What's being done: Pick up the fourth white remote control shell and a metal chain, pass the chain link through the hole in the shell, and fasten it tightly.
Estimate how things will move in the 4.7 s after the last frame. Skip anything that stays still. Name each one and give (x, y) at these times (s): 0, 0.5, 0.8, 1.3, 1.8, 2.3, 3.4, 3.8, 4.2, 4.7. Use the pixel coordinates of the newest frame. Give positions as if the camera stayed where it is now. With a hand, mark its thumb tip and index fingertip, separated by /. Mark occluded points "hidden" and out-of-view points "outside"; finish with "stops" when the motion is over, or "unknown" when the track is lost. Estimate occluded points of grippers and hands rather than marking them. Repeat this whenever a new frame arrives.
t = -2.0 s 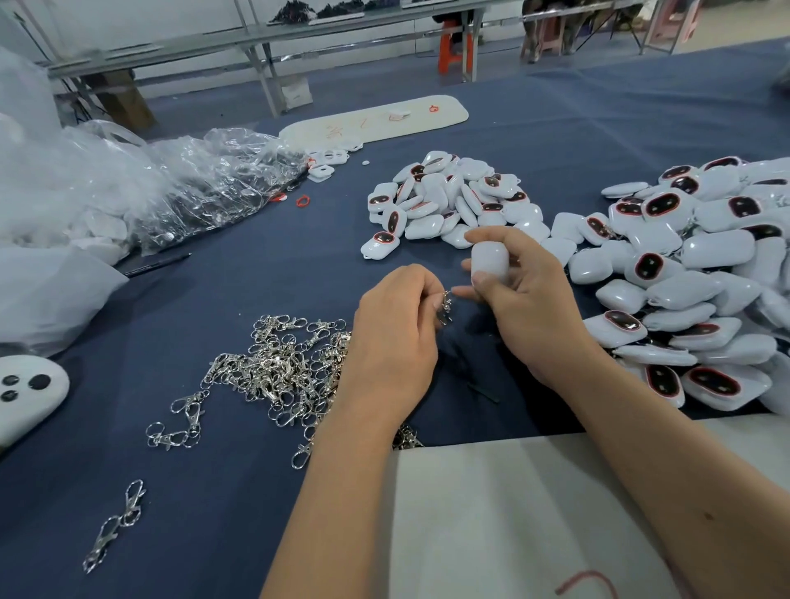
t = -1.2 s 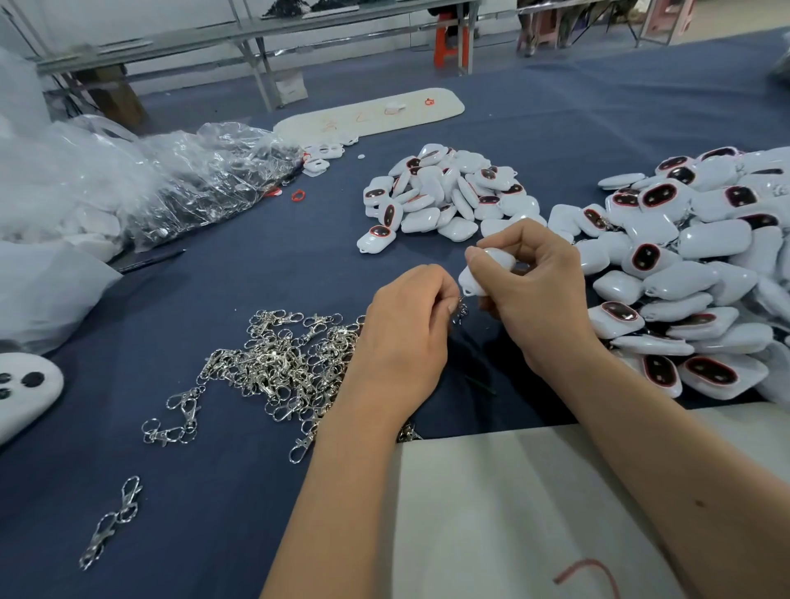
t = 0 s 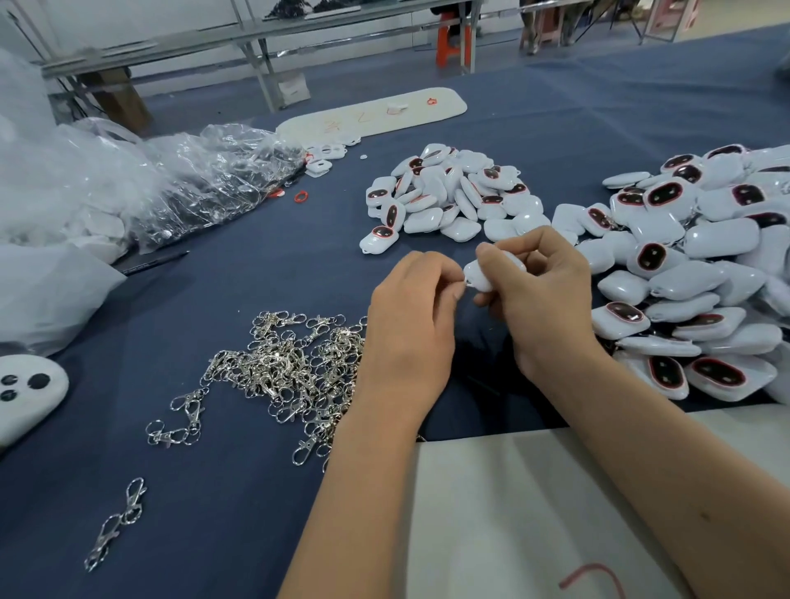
white remote shell with red-black buttons: (490, 272) (482, 269) (467, 258) (463, 257) (449, 260) (446, 264) (448, 263) (456, 263) (458, 255) (444, 264)
metal keychain clasp: (464, 298) (464, 287) (444, 284) (444, 306) (423, 289) (413, 296) (413, 270) (425, 281) (425, 270) (407, 266)
left hand: (450, 285)/(455, 287) (452, 279)/(458, 276) (427, 273)/(429, 274) (423, 294)/(433, 298) (414, 285)/(414, 275) (414, 276)/(416, 262) (407, 276)/(413, 268) (410, 286)/(428, 285) (420, 280)/(426, 275) (409, 275)/(405, 267)
right hand: (483, 250)/(497, 259) (473, 250)/(487, 260) (461, 251)/(455, 241) (444, 272)/(445, 243) (437, 281)/(436, 241) (438, 270)/(436, 257) (436, 268)/(443, 258) (446, 262)/(447, 259) (448, 257)/(454, 249) (434, 275)/(441, 262)

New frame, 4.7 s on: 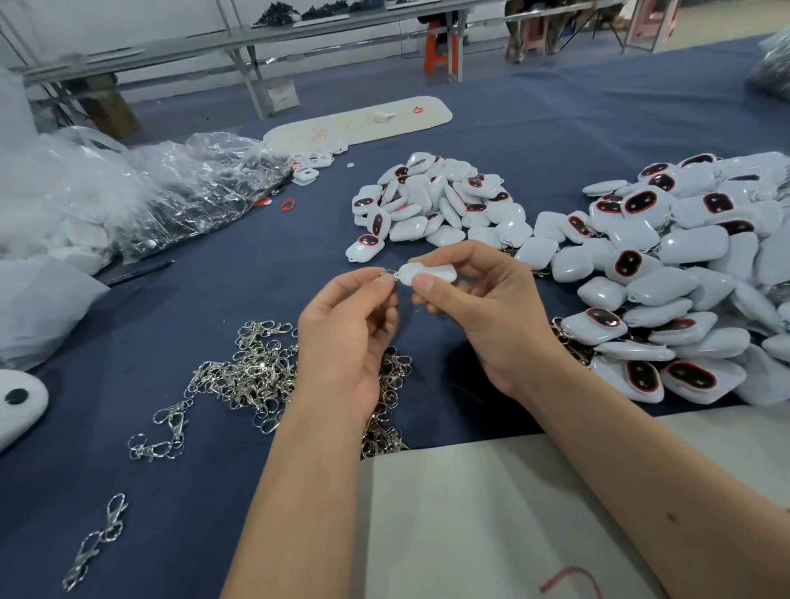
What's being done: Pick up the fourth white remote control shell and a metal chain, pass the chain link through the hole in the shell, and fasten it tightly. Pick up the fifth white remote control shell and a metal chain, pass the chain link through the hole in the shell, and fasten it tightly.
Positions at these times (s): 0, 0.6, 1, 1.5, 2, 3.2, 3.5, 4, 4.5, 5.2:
white remote shell with red-black buttons: (427, 273) (446, 264) (489, 256) (536, 264) stops
metal keychain clasp: (390, 275) (394, 293) (441, 285) (473, 271) (506, 256) stops
white remote shell with red-black buttons: (407, 228) (407, 228) (407, 228) (407, 228) (407, 228) (464, 318) (475, 301) (477, 301) (477, 299) (469, 305)
metal keychain clasp: hidden hidden hidden hidden (351, 328) (415, 302) (424, 297) (433, 301) (422, 294) (421, 293)
left hand: (393, 284)/(389, 277) (412, 288)/(416, 283) (394, 286)/(397, 281) (404, 337)/(381, 333) (363, 335)/(361, 321) (415, 310)/(412, 308) (422, 303)/(421, 303) (428, 304)/(431, 304) (415, 303)/(421, 307) (414, 300)/(418, 301)
right hand: (417, 284)/(423, 271) (438, 258)/(440, 259) (462, 253)/(480, 247) (457, 278)/(451, 245) (379, 300)/(334, 249) (426, 306)/(418, 309) (434, 298)/(431, 300) (436, 303)/(440, 283) (431, 296)/(433, 280) (426, 305)/(424, 296)

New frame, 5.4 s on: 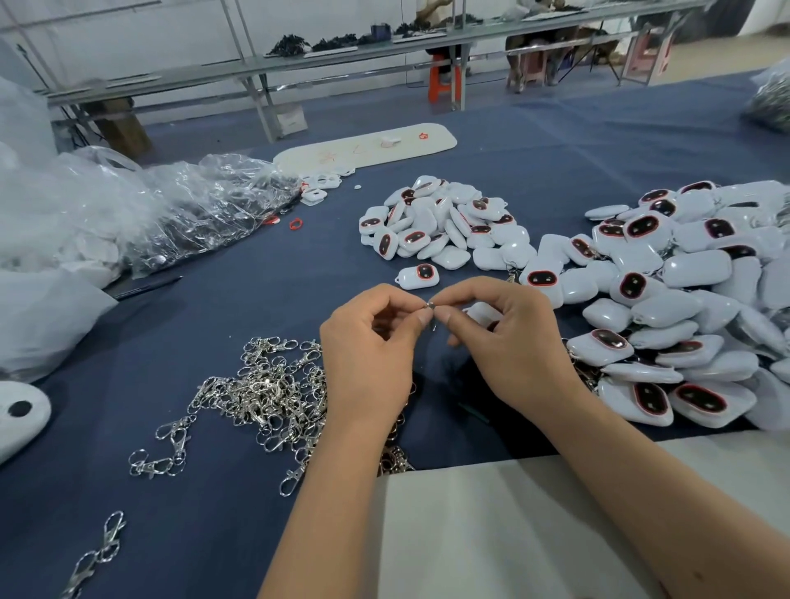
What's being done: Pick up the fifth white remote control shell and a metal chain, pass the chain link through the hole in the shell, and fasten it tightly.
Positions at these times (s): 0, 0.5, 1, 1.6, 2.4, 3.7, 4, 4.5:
white remote shell with red-black buttons: (483, 315) (476, 318) (480, 319) (473, 324) stops
metal keychain clasp: (431, 311) (441, 325) (444, 331) (436, 314) (444, 317) (450, 318) (446, 316) (447, 324)
left hand: (426, 314)/(429, 313) (430, 308)/(435, 314) (440, 314)/(441, 320) (434, 320)/(436, 325) (432, 309)/(444, 316) stops
right hand: (442, 309)/(435, 306) (446, 311)/(435, 316) (447, 308)/(440, 308) (444, 310)/(426, 309) (444, 304)/(440, 312) stops

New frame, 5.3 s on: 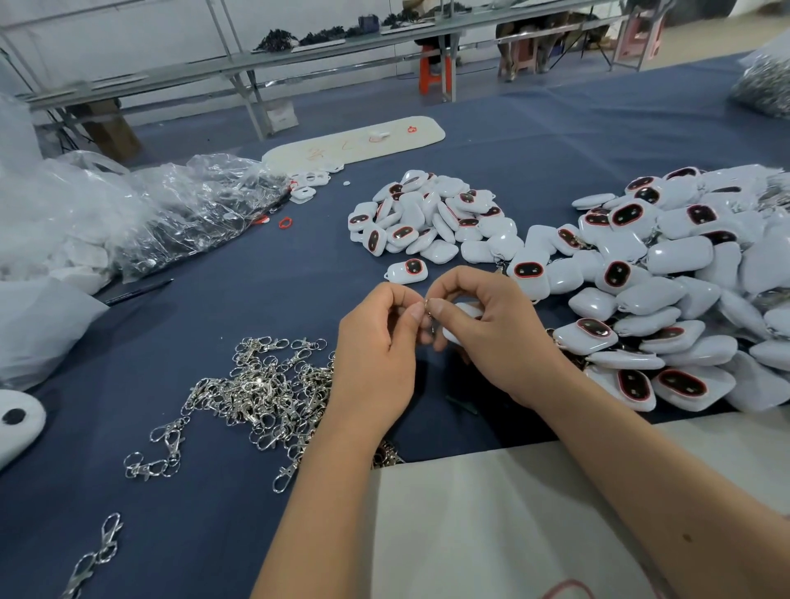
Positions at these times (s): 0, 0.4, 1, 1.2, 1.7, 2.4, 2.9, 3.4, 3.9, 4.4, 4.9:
white remote shell with red-black buttons: (460, 321) (464, 318) (468, 314) (467, 315) (472, 310) (470, 310) (473, 305) (479, 286) (465, 297) stops
metal keychain clasp: (428, 314) (419, 310) (427, 319) (424, 327) (423, 316) (427, 312) (427, 313) (442, 328) (450, 335) (453, 335) (450, 329)
left hand: (412, 306)/(427, 317) (405, 306)/(419, 317) (408, 303)/(423, 313) (403, 309)/(416, 319) (406, 305)/(418, 315) (406, 306)/(419, 312) (407, 309)/(420, 318) (427, 323)/(437, 332) (434, 344)/(445, 346) (431, 341)/(443, 340) (432, 334)/(440, 337)
right hand: (433, 303)/(431, 313) (433, 308)/(418, 306) (432, 305)/(423, 311) (426, 313)/(422, 321) (431, 305)/(430, 310) (429, 299)/(431, 307) (448, 290)/(447, 286) (453, 278)/(456, 259) (442, 287)/(461, 291) (442, 288)/(456, 289) (452, 292)/(465, 294)

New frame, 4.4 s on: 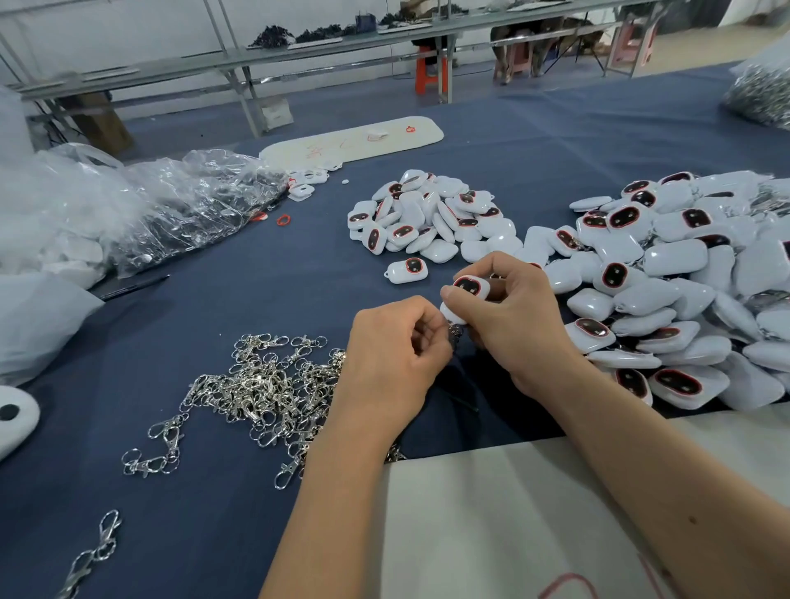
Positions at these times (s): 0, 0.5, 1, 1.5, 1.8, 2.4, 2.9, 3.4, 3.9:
white remote shell with red-black buttons: (465, 296) (470, 299) (472, 297) (472, 295) (471, 298) (472, 300) (472, 298) (466, 297) (484, 287)
metal keychain clasp: (454, 333) (452, 327) (451, 319) (451, 318) (450, 323) (450, 323) (451, 323) (447, 383) (446, 371)
left hand: (433, 339)/(445, 338) (434, 333)/(442, 335) (437, 330)/(442, 332) (437, 334)/(444, 334) (435, 335)/(443, 335) (439, 331)/(440, 334) (442, 337)/(443, 337) (428, 321)/(435, 328) (493, 380)/(468, 352)
right hand: (444, 286)/(458, 288) (453, 291)/(466, 293) (454, 288)/(466, 290) (454, 286)/(468, 289) (456, 291)/(468, 291) (457, 292)/(471, 292) (456, 290)/(469, 290) (448, 282)/(468, 290) (499, 269)/(489, 268)

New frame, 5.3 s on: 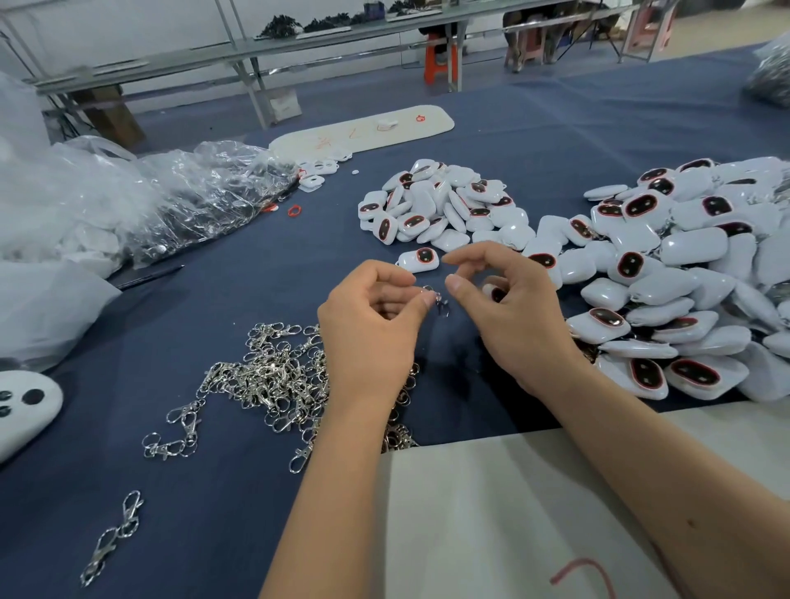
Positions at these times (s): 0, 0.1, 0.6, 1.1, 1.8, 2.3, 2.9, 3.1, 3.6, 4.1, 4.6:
white remote shell with red-black buttons: (494, 291) (485, 298) (477, 309) (483, 320) (482, 320) (482, 294) (466, 279) stops
metal keychain clasp: (437, 300) (436, 300) (426, 310) (440, 283) (435, 300) (437, 307) (448, 312) (450, 312) (450, 319) stops
left hand: (430, 295)/(413, 286) (436, 295)/(414, 287) (430, 286)/(408, 284) (434, 286)/(440, 287) (420, 287)/(433, 296) (420, 292)/(430, 301) (435, 302)/(440, 311) stops
right hand: (451, 280)/(445, 267) (443, 288)/(428, 280) (431, 297)/(416, 297) (446, 279)/(439, 284) (440, 285)/(436, 295) (487, 282)/(482, 258) (466, 272)/(455, 264) (469, 273)/(456, 266) (471, 280)/(461, 279) (465, 278)/(453, 271) (468, 276)/(457, 267)

